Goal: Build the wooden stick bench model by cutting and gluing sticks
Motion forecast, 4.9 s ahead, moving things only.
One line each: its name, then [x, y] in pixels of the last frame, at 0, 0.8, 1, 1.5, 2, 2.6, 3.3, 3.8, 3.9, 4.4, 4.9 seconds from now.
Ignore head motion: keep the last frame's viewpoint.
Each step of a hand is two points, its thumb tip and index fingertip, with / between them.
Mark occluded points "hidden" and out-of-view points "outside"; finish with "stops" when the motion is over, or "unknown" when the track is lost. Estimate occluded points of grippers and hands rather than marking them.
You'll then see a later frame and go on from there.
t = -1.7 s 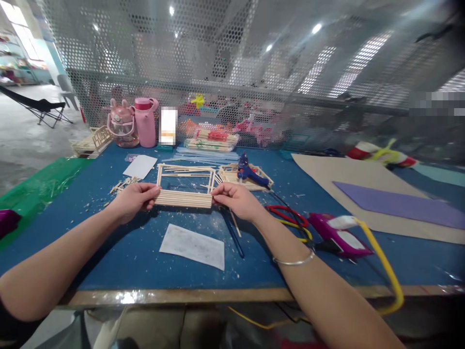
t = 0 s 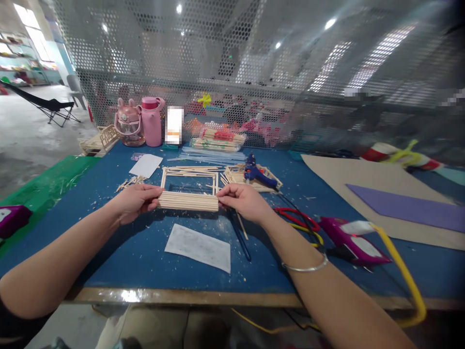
blue-handled cutting pliers: [240, 231] [240, 231] [240, 231] [240, 231] [240, 231] [220, 148] [227, 179] [212, 184] [212, 185] [211, 189] [209, 190]
thin wooden stick: hidden hidden [198, 187] [179, 198] [187, 193] [222, 212] [184, 161] [183, 165] [183, 165] [190, 173] [185, 181]
right hand: [217, 201]/[218, 199] [222, 184]/[218, 187] [216, 191]/[210, 193] [217, 197]/[209, 195] [240, 229]/[248, 240] [236, 172]/[244, 191] [238, 206]/[221, 169] [238, 213]/[211, 176] [238, 214]/[210, 176] [228, 215]/[207, 181] [219, 211]/[210, 182]

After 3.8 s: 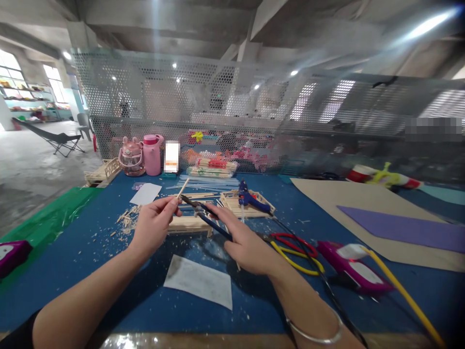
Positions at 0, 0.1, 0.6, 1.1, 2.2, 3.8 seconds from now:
blue-handled cutting pliers: [205, 213] [205, 214] [204, 218] [203, 218] [239, 259] [239, 259]
thin wooden stick: [179, 196] [179, 196] [185, 204] [180, 210] [192, 222] [185, 217]
left hand: [179, 198]/[183, 202] [180, 199]/[183, 203] [185, 207]/[186, 224] [186, 210]/[178, 230] [202, 227]/[212, 212] [165, 214]/[165, 218]
right hand: [231, 240]/[204, 205] [231, 241]/[203, 205] [222, 243]/[200, 210] [214, 239]/[204, 210] [217, 229]/[213, 230] [208, 217]/[207, 213]

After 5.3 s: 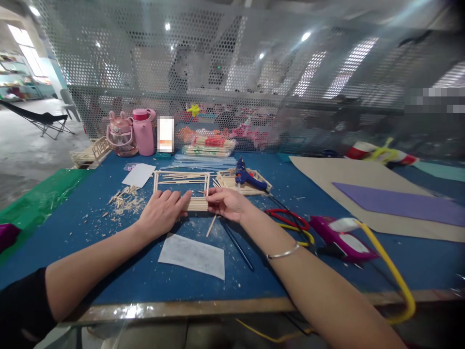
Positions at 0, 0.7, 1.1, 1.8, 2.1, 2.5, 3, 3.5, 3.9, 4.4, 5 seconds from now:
wooden stick bench model: [182, 193] [179, 194] [179, 199] [178, 200] [177, 200] [177, 200] [183, 191] [173, 208] [183, 203] stops
left hand: [186, 212]/[190, 193] [183, 210]/[187, 194] [182, 217]/[185, 202] [184, 218]/[187, 199] [135, 174]/[142, 169] [152, 192]/[153, 207] [150, 183]/[156, 187] [147, 195]/[150, 199] [166, 193]/[166, 181] [194, 208]/[183, 210] [176, 183]/[177, 191]
right hand: [205, 200]/[206, 193] [221, 228]/[237, 232] [215, 199]/[218, 208] [201, 203]/[209, 213] [199, 202]/[209, 213] [199, 203]/[210, 213] [209, 193]/[219, 199] [199, 205]/[205, 210] [208, 202]/[214, 207] [235, 171]/[233, 182] [243, 181]/[245, 174]

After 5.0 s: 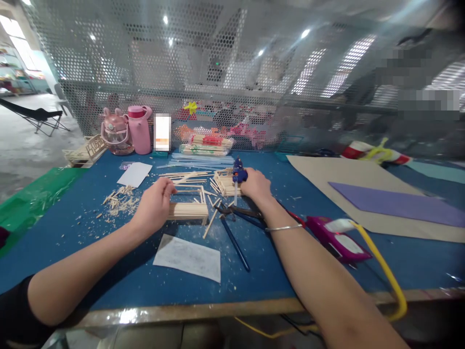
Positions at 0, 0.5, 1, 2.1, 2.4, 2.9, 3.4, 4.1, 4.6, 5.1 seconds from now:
blue hot glue gun: [240, 174] [245, 166] [258, 161] [233, 186] [234, 186] [234, 186] [236, 184] [198, 189] [194, 191] [198, 186]
left hand: [171, 183]/[172, 192] [153, 197]/[147, 204] [157, 204]/[149, 211] [159, 210]/[155, 214] [159, 210]/[156, 214] [159, 210]/[154, 215] [157, 208]/[153, 207] [162, 205]/[161, 208] stops
right hand: [240, 180]/[242, 173] [242, 169]/[242, 172] [263, 152]/[257, 166] [239, 191]/[244, 198] [239, 192]/[247, 200] [239, 192]/[249, 199] [247, 187]/[244, 196] [202, 200]/[196, 204] [199, 201]/[196, 203] [202, 194]/[204, 204]

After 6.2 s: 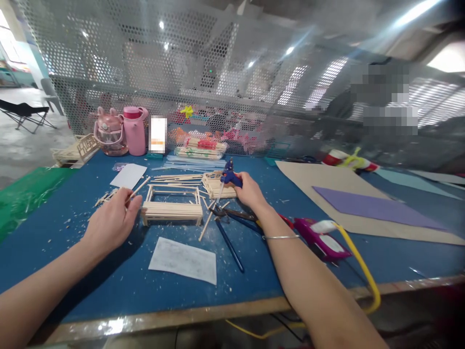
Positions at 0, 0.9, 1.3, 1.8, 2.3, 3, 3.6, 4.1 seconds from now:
thin wooden stick: [135, 191] [182, 194] [176, 196] [173, 199] [174, 200] hidden hidden hidden
left hand: [141, 199]/[136, 203] [174, 196]/[181, 194] [129, 181]/[133, 178] [145, 195]/[145, 191] [144, 192]/[143, 190] [193, 215]/[184, 202] [192, 211]/[189, 200] [146, 197]/[146, 205]
right hand: [236, 187]/[234, 177] [202, 194]/[200, 195] [202, 197]/[200, 201] [199, 199]/[196, 204] [214, 196]/[208, 199] [193, 224]/[202, 219] [191, 218]/[199, 219] [193, 216]/[200, 212]

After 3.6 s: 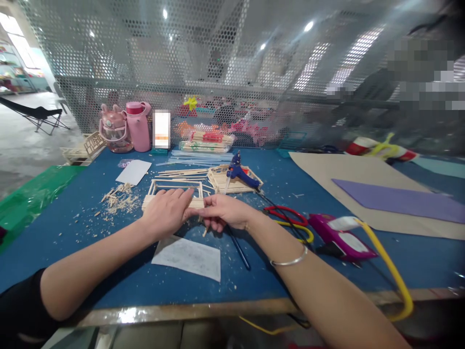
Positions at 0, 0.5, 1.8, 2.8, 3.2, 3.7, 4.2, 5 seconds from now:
wooden stick bench model: [175, 199] [177, 192] [174, 183] [176, 171] [178, 179] [168, 187] [168, 199] [179, 205]
left hand: [194, 206]/[192, 195] [148, 193]/[149, 201] [153, 198]/[151, 195] [152, 179]/[151, 183] [153, 192]/[153, 193] [144, 190]/[135, 174] [142, 202]/[132, 183] [119, 178]/[121, 194]
right hand: [193, 213]/[202, 215] [196, 211]/[203, 208] [194, 199]/[202, 201] [198, 170]/[200, 189] [201, 183]/[202, 199] [204, 181]/[198, 204] [223, 222]/[231, 222] [197, 176]/[195, 177]

